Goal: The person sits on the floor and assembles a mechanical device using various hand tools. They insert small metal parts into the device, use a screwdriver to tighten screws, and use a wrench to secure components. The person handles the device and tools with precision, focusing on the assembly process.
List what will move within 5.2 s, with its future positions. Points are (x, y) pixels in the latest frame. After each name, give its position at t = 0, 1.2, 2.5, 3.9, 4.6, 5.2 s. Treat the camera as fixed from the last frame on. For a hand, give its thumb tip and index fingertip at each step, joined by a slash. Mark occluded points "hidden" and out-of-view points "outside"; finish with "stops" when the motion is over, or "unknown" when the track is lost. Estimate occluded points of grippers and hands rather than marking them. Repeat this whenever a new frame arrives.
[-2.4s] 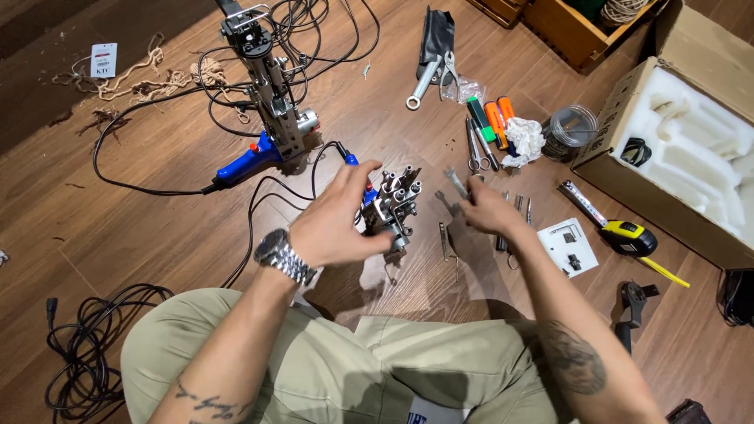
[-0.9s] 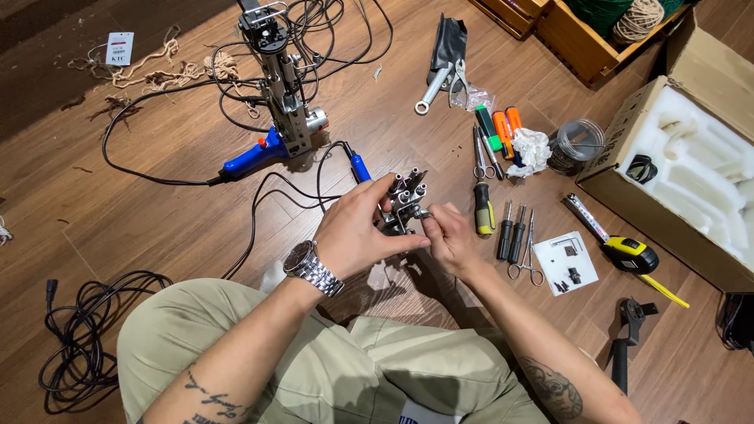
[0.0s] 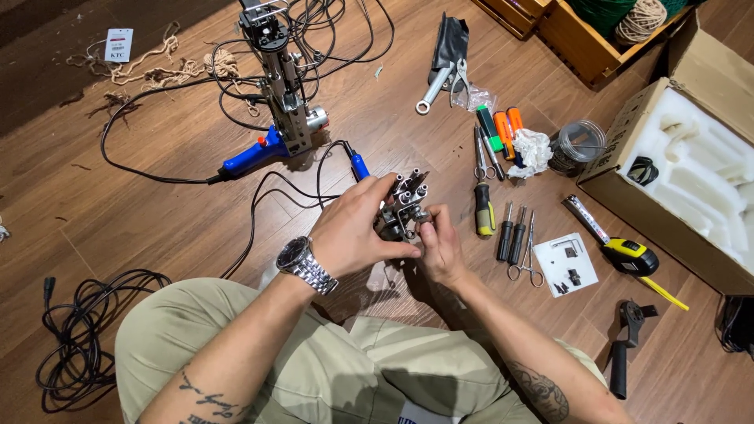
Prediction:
metal tufting gun with blue handle, no front grip: (398, 208) (396, 206) (406, 201) (395, 196) stops
small steel open-ended wrench: (424, 219) (431, 216) (448, 208) (408, 214) stops
left hand: (418, 257)/(395, 178) (420, 243)/(394, 179) (430, 233)/(407, 173) (406, 211)/(390, 137) (407, 214)/(387, 179) (402, 216)/(388, 185)
right hand: (428, 225)/(423, 221) (435, 218)/(447, 234) (445, 212)/(476, 217) (406, 221)/(422, 238) (403, 217)/(412, 232) (415, 218)/(426, 231)

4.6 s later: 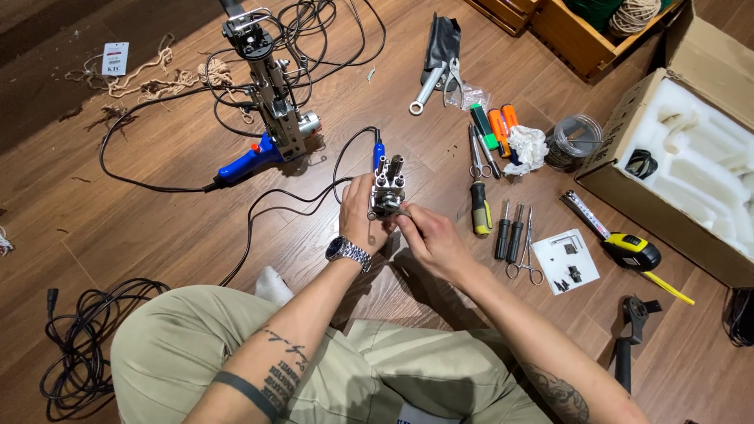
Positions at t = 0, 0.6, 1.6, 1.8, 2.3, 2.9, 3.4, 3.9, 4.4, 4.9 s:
small steel open-ended wrench: (401, 211) (405, 212) (412, 208) (412, 207) (412, 200) (399, 192) (329, 181) (419, 155) (416, 223) (427, 218)
left hand: (401, 214)/(381, 180) (396, 217)/(382, 186) (402, 218)/(383, 188) (401, 217)/(382, 188) (398, 214)/(383, 187) (399, 212)/(381, 185) (403, 219)/(378, 185) (421, 236)/(359, 175) (376, 231)/(361, 188) (374, 219)/(369, 196)
right hand: (395, 218)/(405, 233) (408, 219)/(420, 231) (412, 214)/(436, 221) (412, 216)/(437, 221) (415, 198)/(448, 208) (408, 194)/(415, 184) (353, 195)/(350, 198) (404, 172)/(399, 170) (386, 206)/(388, 232) (386, 203)/(380, 208)

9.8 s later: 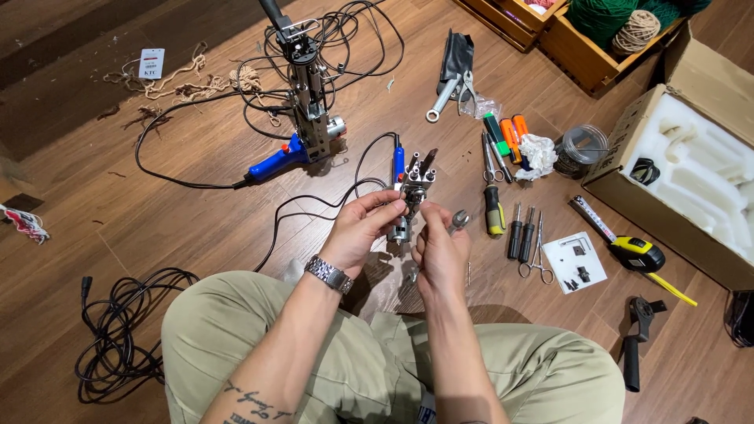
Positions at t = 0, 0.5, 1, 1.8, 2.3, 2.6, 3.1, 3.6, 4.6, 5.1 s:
small steel open-ended wrench: (456, 223) (456, 222) (477, 221) (480, 225) (465, 223) (459, 222) (470, 210) (466, 201) (447, 208) (446, 213)
left hand: (406, 202)/(403, 193) (406, 204)/(403, 195) (406, 202)/(403, 195) (404, 202)/(402, 195) (404, 203)/(401, 196) (404, 203)/(402, 195) (422, 213)/(399, 190) (420, 217)/(391, 187) (399, 198)/(370, 174) (399, 197)/(376, 170)
right hand: (422, 207)/(421, 209) (429, 212)/(429, 202) (453, 207)/(449, 200) (455, 212)/(452, 204) (437, 209)/(437, 201) (433, 210)/(433, 202) (446, 202)/(447, 190) (446, 198)/(442, 185) (425, 212)/(425, 206) (423, 222)/(424, 219)

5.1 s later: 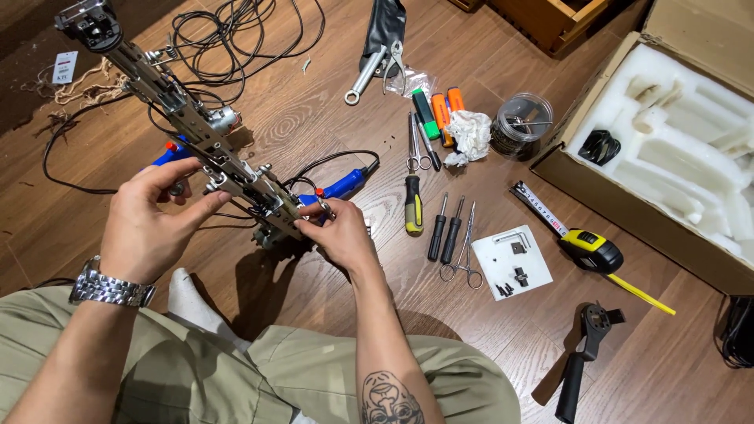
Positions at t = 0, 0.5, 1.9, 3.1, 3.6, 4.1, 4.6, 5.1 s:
metal tufting gun with blue handle, no front grip: (262, 198) (269, 204) (235, 178) (239, 185) stops
small steel open-ended wrench: (328, 211) (330, 212) (312, 208) (313, 209) (319, 207) (317, 207) (318, 208) (318, 198)
small coiled spring with bent wire arm: (178, 190) (197, 212) hidden (261, 207) stops
left hand: (228, 197)/(204, 166) (238, 214)/(218, 178) (230, 202)/(256, 179) (234, 191)/(230, 164) (235, 190)/(228, 166) (236, 193)/(226, 166) stops
right hand: (296, 223)/(299, 218) (305, 218)/(304, 204) (268, 205)/(278, 200) (284, 198)/(279, 211) (286, 199)/(285, 205) (285, 199)/(284, 201) (285, 198)/(282, 198) (281, 191)/(281, 182)

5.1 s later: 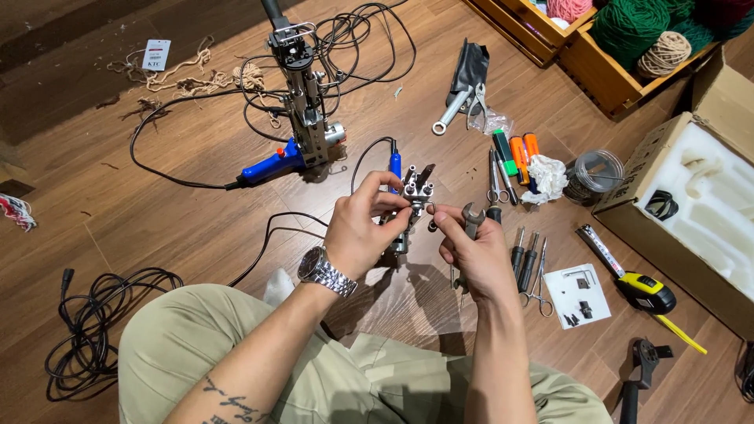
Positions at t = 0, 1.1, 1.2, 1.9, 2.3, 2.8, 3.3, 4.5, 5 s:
metal tufting gun with blue handle, no front grip: (409, 206) (406, 209) (406, 210) (405, 211) (404, 216) (409, 197) (392, 182) (387, 192) (387, 193)
small steel open-ended wrench: (471, 226) (478, 224) (480, 225) (432, 250) (416, 257) (427, 257) (450, 270) stops
small coiled spring with bent wire arm: (432, 224) (432, 225) (431, 226) (432, 225) (432, 225) (441, 179) (394, 103) (374, 109) (373, 109)
left hand: (407, 212)/(401, 187) (408, 212)/(405, 163) (409, 211)/(409, 158) (414, 214)/(409, 174) (414, 214)/(409, 177) (423, 173)/(404, 134) (366, 113)/(350, 109) (355, 124)/(336, 122) (354, 124)/(333, 123)
right hand: (436, 215)/(432, 207) (450, 211)/(439, 204) (452, 213)/(442, 205) (404, 248)/(413, 244) (374, 257)/(406, 248) (397, 249)/(418, 243) (406, 267)/(438, 239) stops

